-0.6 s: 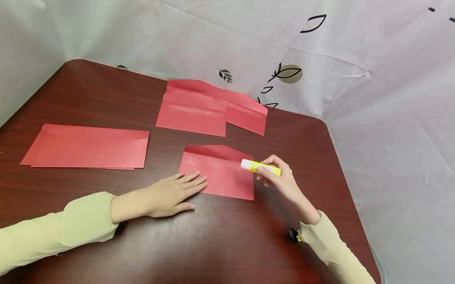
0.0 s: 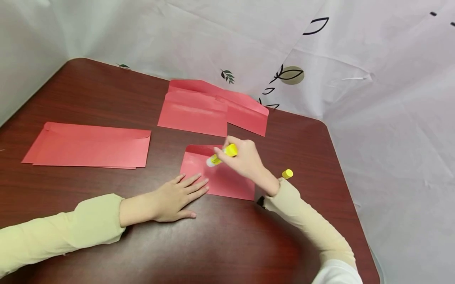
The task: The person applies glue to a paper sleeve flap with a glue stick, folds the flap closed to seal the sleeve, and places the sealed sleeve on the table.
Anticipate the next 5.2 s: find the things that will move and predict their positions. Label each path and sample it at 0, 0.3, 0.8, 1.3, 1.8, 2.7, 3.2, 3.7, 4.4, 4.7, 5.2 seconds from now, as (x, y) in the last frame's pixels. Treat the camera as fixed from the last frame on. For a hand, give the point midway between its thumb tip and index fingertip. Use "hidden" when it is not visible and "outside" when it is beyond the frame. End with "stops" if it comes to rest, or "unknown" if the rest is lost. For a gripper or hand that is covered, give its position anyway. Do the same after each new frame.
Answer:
yellow and white glue stick: (222, 155) (199, 149) (190, 149) (189, 149) (196, 149) (225, 155) (241, 158) (252, 160) (260, 161) (259, 161) (249, 159)
right hand: (217, 152) (191, 147) (182, 147) (181, 148) (188, 150) (218, 155) (234, 158) (246, 160) (254, 161) (252, 160) (243, 158)

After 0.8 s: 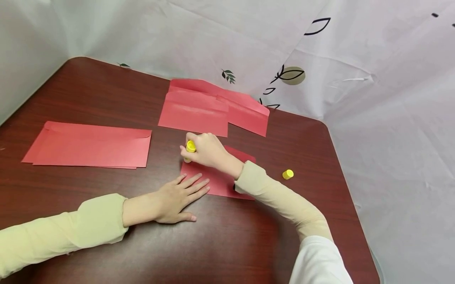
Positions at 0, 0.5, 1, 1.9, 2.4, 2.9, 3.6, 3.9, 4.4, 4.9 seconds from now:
yellow and white glue stick: (191, 149) (190, 149) (197, 149) (226, 155) (241, 158) (253, 160) (260, 161) (260, 161) (250, 159) (239, 157)
right hand: (182, 147) (182, 148) (188, 149) (218, 155) (235, 158) (246, 160) (254, 161) (253, 161) (243, 158) (232, 156)

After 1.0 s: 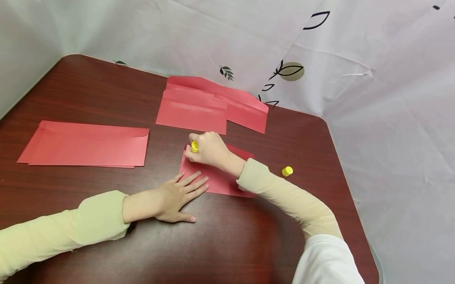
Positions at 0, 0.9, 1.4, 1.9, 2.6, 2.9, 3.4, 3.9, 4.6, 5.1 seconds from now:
yellow and white glue stick: (195, 148) (224, 153) (240, 156) (252, 158) (259, 159) (259, 159) (249, 157) (238, 155) (208, 152) (194, 149)
right hand: (186, 148) (217, 153) (233, 156) (245, 158) (254, 158) (252, 158) (242, 156) (230, 154) (201, 152) (187, 149)

